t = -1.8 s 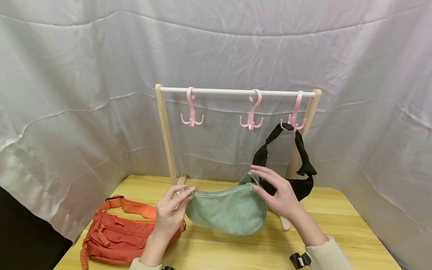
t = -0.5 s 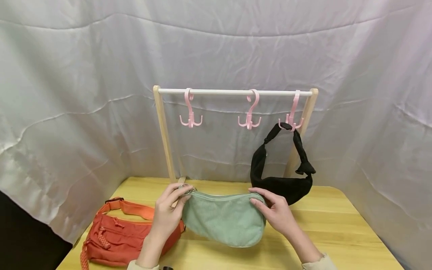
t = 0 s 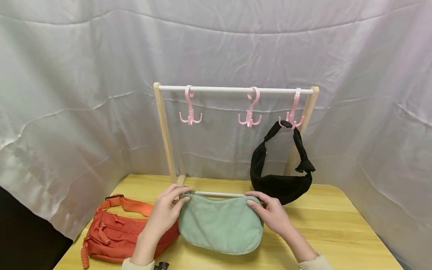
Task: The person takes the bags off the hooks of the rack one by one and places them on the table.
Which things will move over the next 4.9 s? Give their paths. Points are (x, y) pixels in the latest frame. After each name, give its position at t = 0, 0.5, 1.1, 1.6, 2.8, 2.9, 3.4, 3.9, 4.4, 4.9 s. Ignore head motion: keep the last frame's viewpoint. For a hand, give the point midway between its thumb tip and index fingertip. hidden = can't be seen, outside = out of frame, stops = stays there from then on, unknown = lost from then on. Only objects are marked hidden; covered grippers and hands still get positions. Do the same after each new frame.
left hand: (193, 194) (197, 199) (199, 197) (200, 196) (201, 201) (202, 201) (201, 200) (202, 200) (204, 199) (213, 190)
right hand: (248, 198) (246, 201) (246, 200) (245, 199) (245, 206) (245, 206) (244, 206) (245, 204) (249, 200) (255, 192)

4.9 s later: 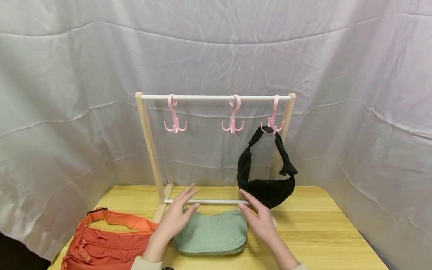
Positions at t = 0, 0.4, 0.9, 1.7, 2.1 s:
left hand: (200, 197) (211, 184) (225, 172) (246, 156) (251, 147)
right hand: (241, 196) (248, 185) (256, 169) (273, 136) (275, 121)

